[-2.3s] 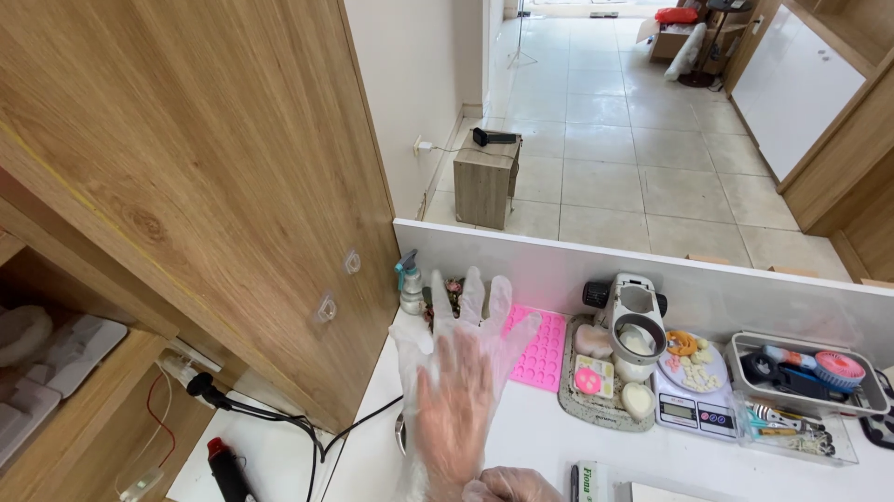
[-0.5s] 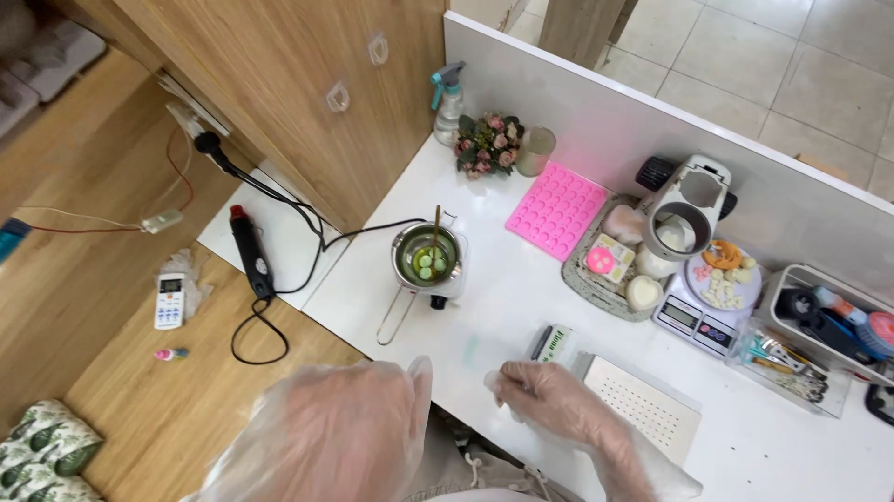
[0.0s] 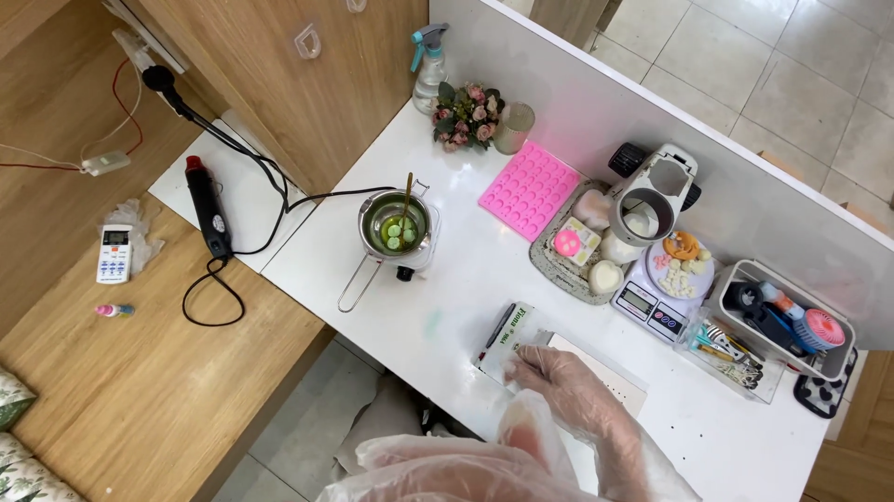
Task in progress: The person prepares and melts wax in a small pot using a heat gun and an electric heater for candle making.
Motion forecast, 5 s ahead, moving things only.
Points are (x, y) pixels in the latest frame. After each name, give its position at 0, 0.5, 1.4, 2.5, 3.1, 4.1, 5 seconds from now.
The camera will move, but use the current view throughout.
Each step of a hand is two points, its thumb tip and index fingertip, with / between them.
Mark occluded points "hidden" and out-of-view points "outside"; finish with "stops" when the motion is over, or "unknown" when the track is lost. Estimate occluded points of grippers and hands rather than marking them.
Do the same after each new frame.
gold stirring spoon: (407, 199) (407, 199) (410, 213) (411, 215) (408, 224) (426, 226) (410, 232)
right hand: (509, 367)/(509, 379) (463, 313)/(471, 311) (390, 183)/(408, 178) (402, 206)/(410, 223) (397, 211)/(404, 226) (420, 212)/(427, 222) (403, 212)/(404, 229)

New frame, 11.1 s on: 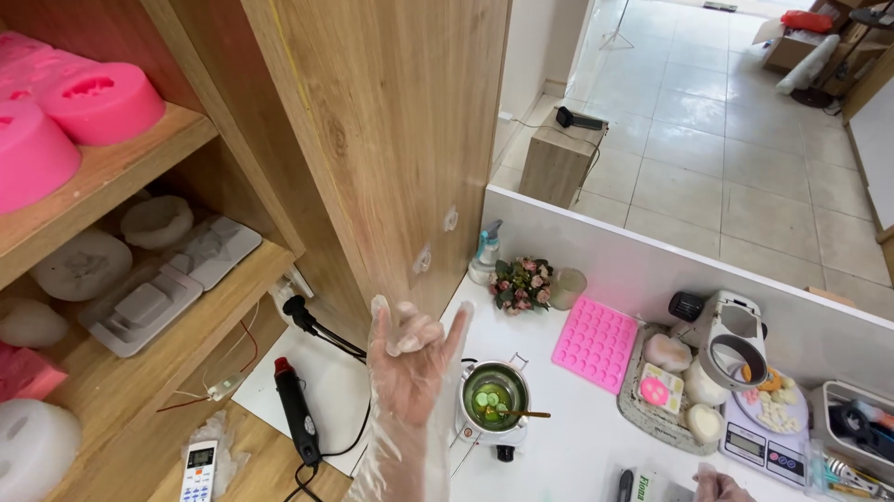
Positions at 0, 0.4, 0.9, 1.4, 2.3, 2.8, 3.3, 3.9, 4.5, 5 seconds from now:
left hand: (380, 303)/(406, 310) (394, 296)/(414, 344) (402, 308)/(414, 356) (443, 326)/(452, 335) (446, 240)/(491, 256) (538, 363)/(573, 361) (537, 379)/(577, 374) (558, 407)/(593, 421) (548, 422)/(578, 434) (528, 391)/(574, 396)
right hand: (703, 462)/(703, 476) (706, 476)/(711, 484) (708, 472)/(710, 485) (709, 470)/(710, 478) (677, 455)/(677, 462) (597, 398)/(589, 413) (605, 387)/(602, 405) (598, 400)/(610, 428) (588, 406)/(585, 413) (636, 389)/(625, 398)

